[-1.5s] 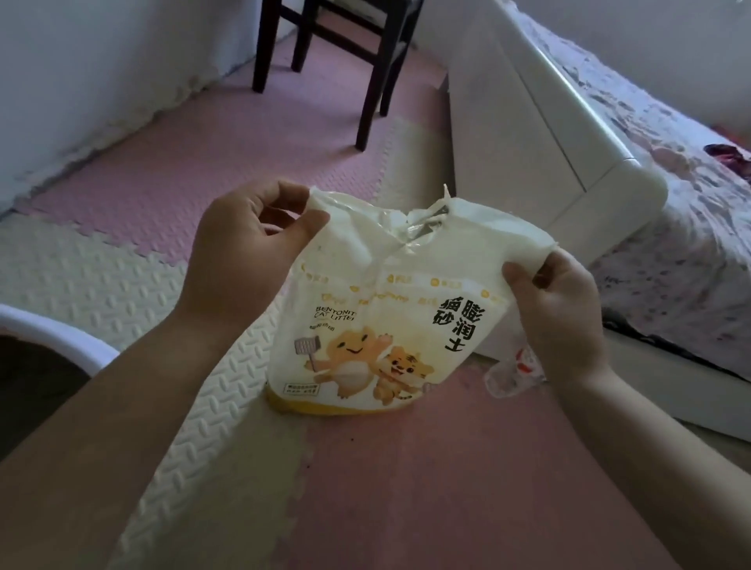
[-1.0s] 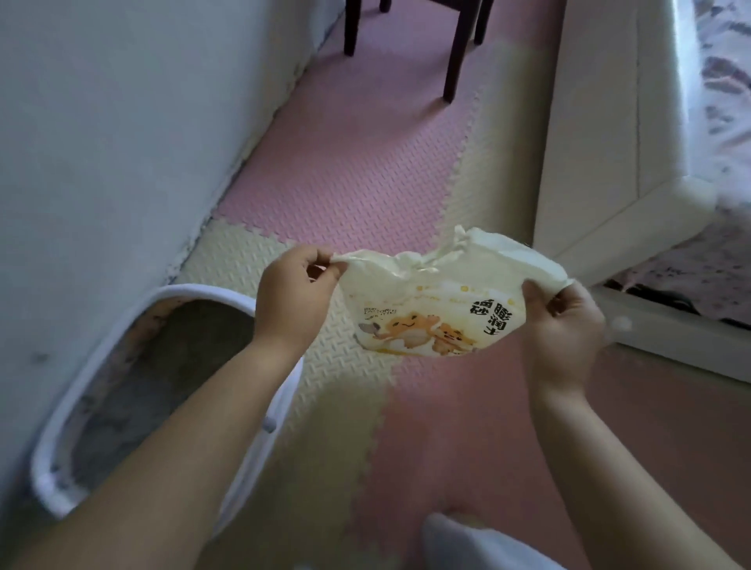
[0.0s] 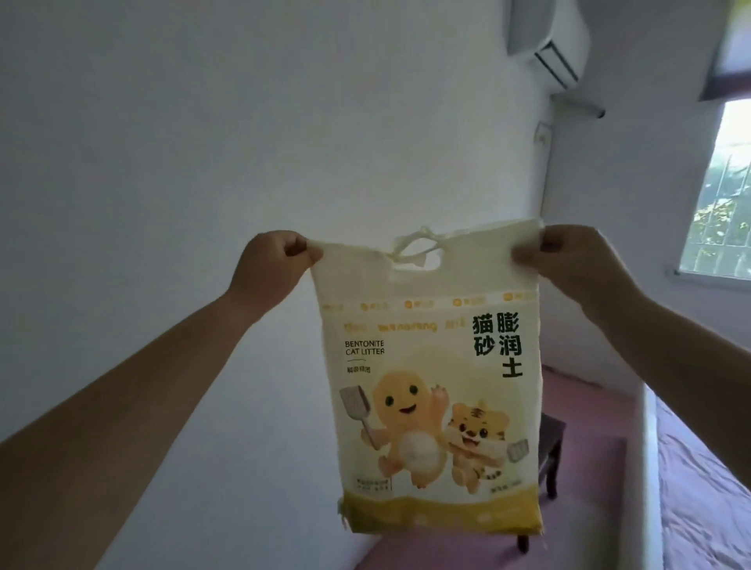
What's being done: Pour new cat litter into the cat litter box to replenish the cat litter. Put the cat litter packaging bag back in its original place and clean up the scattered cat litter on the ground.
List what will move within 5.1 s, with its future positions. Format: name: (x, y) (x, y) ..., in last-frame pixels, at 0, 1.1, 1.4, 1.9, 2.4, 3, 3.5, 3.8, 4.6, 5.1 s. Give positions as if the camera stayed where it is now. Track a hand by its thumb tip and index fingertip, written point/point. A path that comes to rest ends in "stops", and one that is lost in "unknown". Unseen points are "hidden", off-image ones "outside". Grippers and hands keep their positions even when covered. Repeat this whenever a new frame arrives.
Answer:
cream and yellow cat litter bag: (432, 378) (434, 338) (424, 376) (421, 434) (426, 484) (429, 516) (428, 527) (422, 524) stops
left hand: (319, 248)/(315, 260) (408, 276)/(404, 282) (402, 310)/(401, 314) (401, 375)/(400, 380) (407, 432)/(410, 435) (410, 465)/(412, 469) (411, 475)/(413, 479) (414, 454)/(406, 454) (406, 296)/(376, 295) (525, 437)/(505, 464)
right hand: (511, 254)/(511, 251) (485, 276)/(487, 275) (468, 302)/(469, 299) (449, 352)/(449, 352) (444, 394)/(444, 397) (447, 429)/(446, 434) (445, 439)/(444, 443) (439, 427)/(437, 427) (396, 305)/(373, 291) (475, 439)/(425, 420)

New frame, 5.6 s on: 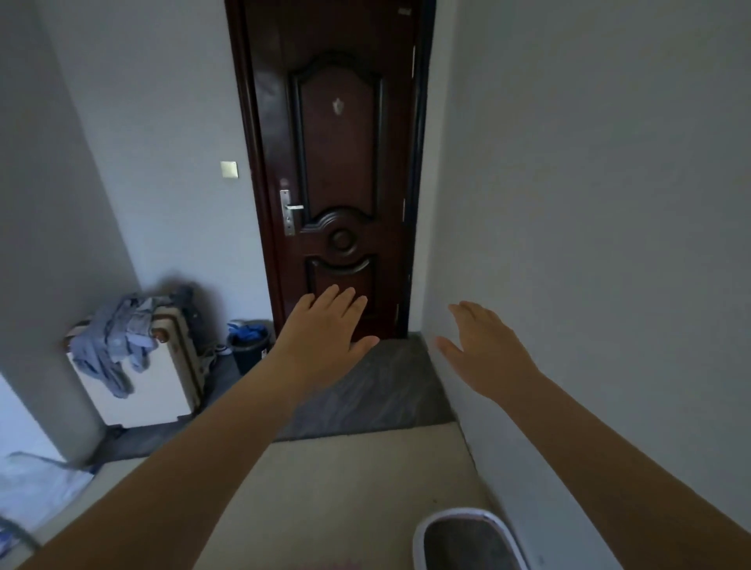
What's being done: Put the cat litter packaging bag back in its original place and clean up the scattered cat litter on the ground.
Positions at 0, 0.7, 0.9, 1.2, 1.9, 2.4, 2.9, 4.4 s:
left hand: (377, 331)/(364, 289) (340, 267)/(335, 244) (313, 242)/(311, 233) (322, 239)/(322, 231) (374, 220)/(377, 213) (411, 248)/(421, 241) (432, 334)/(447, 329) (437, 463)/(439, 476)
right hand: (436, 333)/(453, 299) (365, 268)/(375, 248) (342, 247)/(353, 232) (338, 244)/(350, 232) (387, 225)/(398, 212) (421, 254)/(438, 245) (443, 348)/(463, 347) (433, 497)/(439, 500)

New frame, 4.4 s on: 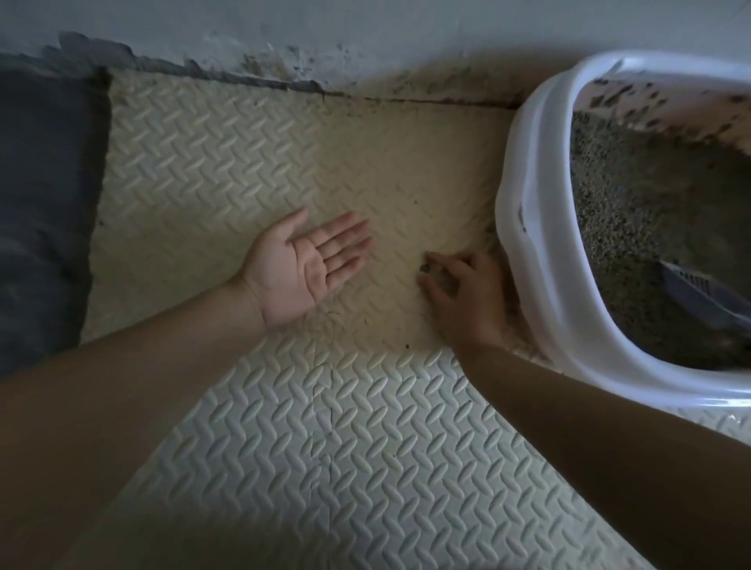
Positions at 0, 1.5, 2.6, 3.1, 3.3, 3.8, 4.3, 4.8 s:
small pile of gray litter granules: hidden (331, 271) (333, 288) (319, 278) (301, 281) (305, 279) (317, 280) (343, 287)
left hand: (306, 213)/(356, 224) (338, 221)/(398, 232) (332, 233)/(395, 243) (330, 231)/(380, 233) (317, 232)/(371, 245) (319, 229)/(376, 244) (326, 229)/(379, 235) (353, 240)/(404, 245)
right hand: (422, 272)/(427, 252) (403, 287)/(407, 271) (336, 280)/(343, 283) (386, 231)/(390, 226) (410, 204)/(422, 192) (417, 200)/(418, 200) (328, 284)/(334, 282) (359, 278)/(363, 268)

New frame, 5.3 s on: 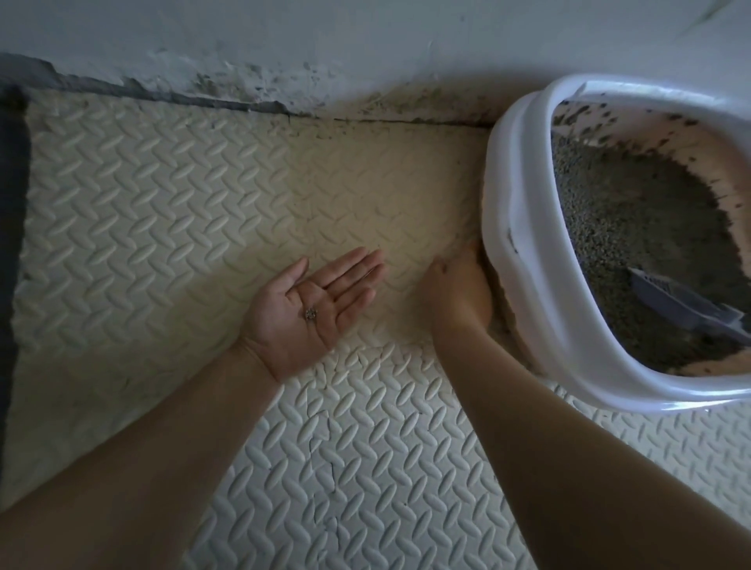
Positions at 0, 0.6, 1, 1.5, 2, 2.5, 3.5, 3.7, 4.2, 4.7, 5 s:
small pile of gray litter granules: (309, 315) (312, 315) (312, 313) (310, 314) (312, 313) (314, 313) (312, 311) (305, 300) (304, 297) (307, 296) (328, 306)
left hand: (317, 265)/(378, 267) (320, 264)/(382, 266) (320, 262)/(382, 267) (319, 262)/(380, 268) (322, 260)/(382, 269) (319, 258)/(381, 265) (329, 268)/(379, 262) (325, 262)/(375, 256) (322, 256)/(375, 251) (326, 254)/(376, 247) (336, 260)/(385, 242)
right hand: (447, 256)/(479, 234) (464, 280)/(488, 242) (455, 291)/(451, 269) (444, 286)/(439, 269) (441, 267)/(446, 260) (456, 262)/(448, 258) (400, 298)/(413, 281) (448, 264)/(470, 255) (462, 232)/(463, 231) (455, 239)/(439, 242) (331, 301)/(330, 301)

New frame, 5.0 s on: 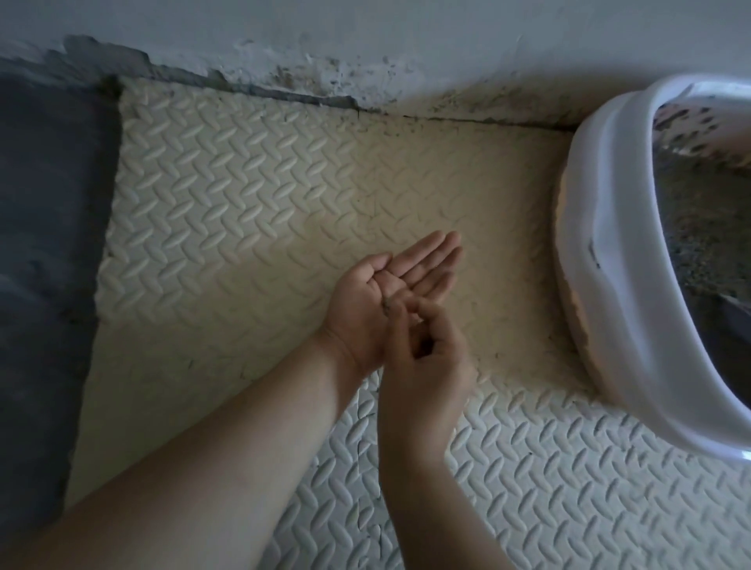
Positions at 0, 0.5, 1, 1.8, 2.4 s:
small pile of gray litter granules: (386, 307) (399, 317) (340, 311) (350, 314) (400, 321)
left hand: (397, 261)/(452, 246) (412, 270)/(467, 260) (372, 278)/(408, 270) (375, 275)/(426, 269) (417, 276)/(470, 270)
right hand: (396, 303)/(394, 302) (458, 318)/(463, 308) (498, 361)/(507, 349) (479, 354)/(477, 350) (414, 333)/(409, 322)

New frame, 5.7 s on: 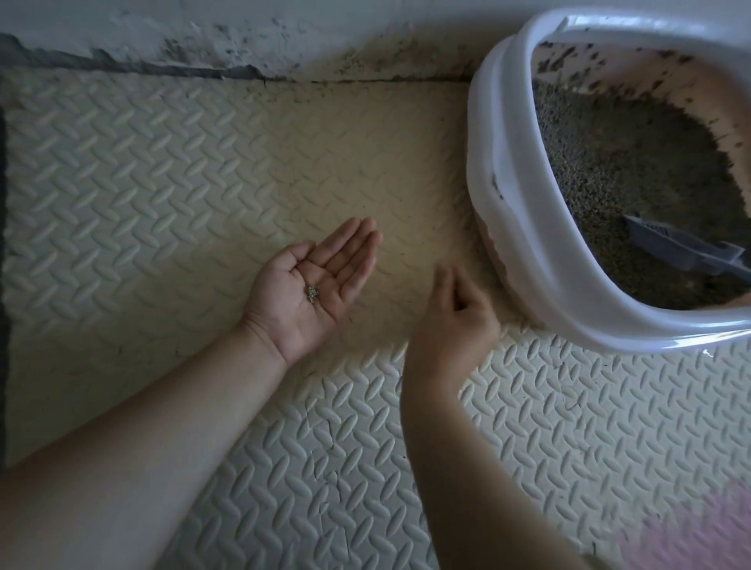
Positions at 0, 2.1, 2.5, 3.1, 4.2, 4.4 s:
small pile of gray litter granules: (311, 293) (329, 305) (303, 307) (241, 303) (100, 327) (103, 324)
left hand: (323, 242)/(368, 226) (344, 262)/(388, 250) (318, 258)/(366, 245) (253, 242)/(302, 222) (93, 278)/(136, 244) (106, 275)/(152, 250)

